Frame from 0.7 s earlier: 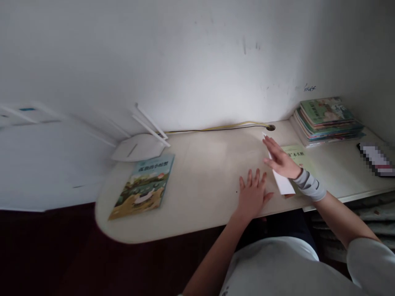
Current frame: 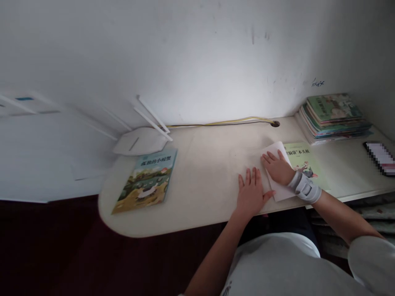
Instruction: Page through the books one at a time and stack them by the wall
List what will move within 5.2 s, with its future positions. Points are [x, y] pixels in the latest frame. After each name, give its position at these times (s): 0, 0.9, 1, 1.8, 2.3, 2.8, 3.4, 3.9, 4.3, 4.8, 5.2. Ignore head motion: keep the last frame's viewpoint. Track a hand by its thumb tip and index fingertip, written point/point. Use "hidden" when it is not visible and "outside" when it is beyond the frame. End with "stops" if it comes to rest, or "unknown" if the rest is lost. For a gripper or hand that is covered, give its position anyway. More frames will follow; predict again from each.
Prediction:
left hand: [273, 191]/[259, 171] [269, 191]/[261, 171] [269, 191]/[261, 176] [264, 189]/[264, 195] stops
right hand: [269, 166]/[261, 158] [281, 194]/[274, 178] [281, 194]/[276, 177] [277, 201]/[268, 196] [276, 199]/[268, 193] [272, 200]/[267, 192] [279, 200]/[272, 199] [276, 198]/[268, 195] [278, 196]/[268, 194] [275, 198]/[267, 195] [274, 199]/[274, 198]

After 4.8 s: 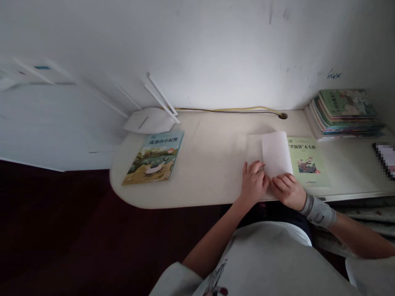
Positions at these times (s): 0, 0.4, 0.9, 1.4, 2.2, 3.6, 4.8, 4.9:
clear plastic book cover: [262, 157] [263, 157] [263, 157] [257, 158] [256, 159] [252, 159] [257, 159] [257, 160]
left hand: [265, 176]/[267, 180] [264, 177]/[266, 182] [262, 174]/[263, 180] [262, 185]/[255, 170] [262, 190]/[257, 173] [251, 186]/[250, 168] [271, 191]/[272, 175] [278, 193]/[279, 177]
right hand: [275, 188]/[268, 184] [274, 188]/[274, 188] [273, 187]/[270, 187] [282, 194]/[272, 178] [270, 179]/[270, 171] [270, 198]/[249, 181] [280, 140]/[278, 129] [278, 141]/[276, 131]

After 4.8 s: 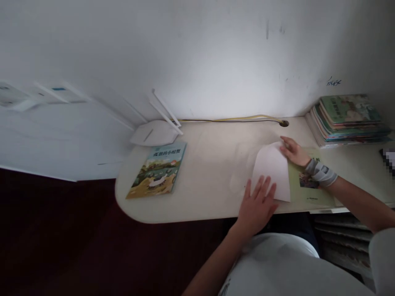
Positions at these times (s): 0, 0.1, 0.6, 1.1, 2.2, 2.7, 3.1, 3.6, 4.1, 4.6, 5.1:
yellow picture book: [288, 173] [289, 175] [290, 177] [290, 178] [285, 171] [282, 174] [298, 184] [298, 187] [277, 178] [278, 179] [274, 174]
clear plastic book cover: [259, 169] [259, 170] [269, 176] [271, 176] [281, 171] [281, 174] [297, 177] [298, 177] [278, 171] [279, 172] [274, 169]
left hand: [274, 204]/[275, 186] [281, 206]/[282, 188] [290, 207]/[288, 193] [237, 183]/[229, 167] [296, 169]/[286, 141] [300, 167]/[297, 154] [271, 162]/[264, 159] [270, 163]/[268, 165] [255, 155]/[255, 157] [255, 155]/[255, 157] [247, 154]/[249, 156]
right hand: [282, 149]/[280, 137] [280, 151]/[278, 139] [272, 164]/[272, 149] [284, 170]/[286, 154] [294, 199]/[276, 174] [299, 189]/[300, 164] [321, 176]/[323, 168] [319, 159]/[318, 161] [329, 155]/[328, 152] outside [294, 153]/[294, 145]

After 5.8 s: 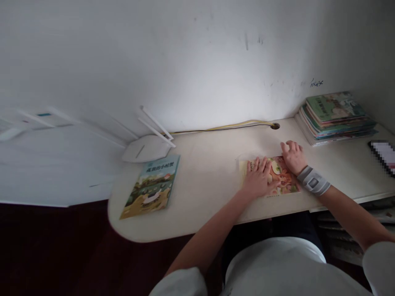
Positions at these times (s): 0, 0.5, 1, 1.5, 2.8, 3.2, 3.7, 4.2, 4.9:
yellow picture book: [270, 177] [271, 177] [269, 169] [267, 166] [269, 166] [268, 165] [271, 165] [276, 170] [302, 148]
clear plastic book cover: [270, 174] [272, 175] [268, 165] [266, 160] [268, 165] [268, 165] [270, 164] [272, 170] [298, 149]
left hand: [279, 183]/[271, 161] [267, 177]/[261, 161] [248, 162]/[241, 157] [241, 147]/[241, 147] [248, 153]/[250, 153] [264, 157]/[260, 148] [263, 156]/[259, 154] [260, 158]/[259, 157] [261, 157]/[262, 151]
right hand: [281, 155]/[279, 147] [277, 171]/[275, 157] [284, 156]/[289, 151] [284, 142]/[284, 141] [281, 146]/[284, 146] [265, 156]/[262, 150] [280, 160]/[282, 149] [276, 181]/[269, 176] [307, 150]/[297, 143]

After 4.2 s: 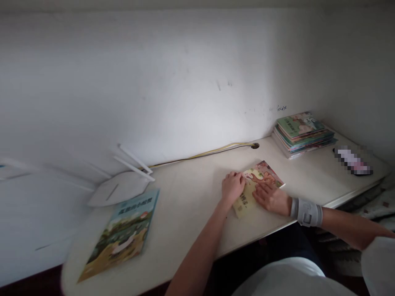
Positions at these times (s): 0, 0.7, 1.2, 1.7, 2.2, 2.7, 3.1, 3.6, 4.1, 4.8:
yellow picture book: [256, 187] [275, 163] [296, 122] stops
clear plastic book cover: [256, 187] [275, 164] hidden hidden hidden hidden hidden hidden hidden hidden
clear plastic book cover: hidden hidden hidden hidden hidden [234, 200] [223, 202] [229, 198] [247, 198] [247, 194]
left hand: [244, 178]/[243, 177] [243, 177]/[245, 171] [244, 178]/[247, 174] [245, 177]/[246, 174] [217, 207]/[207, 198] [201, 203]/[214, 191] [188, 220]/[184, 213] [240, 219]/[233, 203] [243, 215]/[235, 201] [245, 211]/[237, 194]
right hand: [260, 198]/[254, 194] [282, 164]/[273, 158] [300, 131]/[297, 121] [276, 140]/[276, 131] [255, 199]/[250, 186] [268, 190]/[267, 173] [255, 209]/[251, 193] [252, 222]/[240, 203] [290, 200]/[278, 190] [261, 206]/[260, 189]

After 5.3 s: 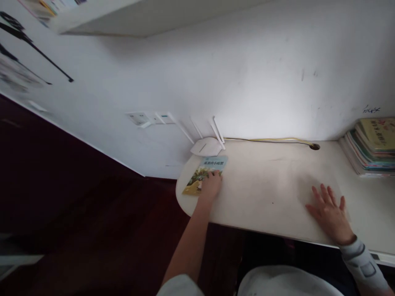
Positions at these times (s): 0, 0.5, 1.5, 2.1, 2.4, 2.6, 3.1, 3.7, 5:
blue picture book: [205, 175] [209, 169] [275, 179] [292, 178] [286, 180] [285, 181] [285, 181] [289, 185] [290, 182]
clear plastic book cover: [299, 189] [299, 189] [299, 189] [320, 182] [320, 182] [320, 183] [322, 183] [323, 187] [314, 182]
left hand: [221, 177]/[218, 173] [220, 163]/[218, 160] [259, 173]/[260, 171] [307, 197]/[319, 184] [303, 197]/[311, 190] [303, 198]/[311, 190] [306, 197]/[312, 189] [313, 204]/[319, 197] [264, 184]/[253, 170]
right hand: [309, 205]/[313, 190] [309, 204]/[311, 192] [309, 205]/[311, 191] [321, 202]/[324, 188] [327, 203]/[326, 189] [327, 200]/[325, 188] [332, 198]/[325, 189] [327, 197]/[328, 187] [263, 188]/[259, 176]

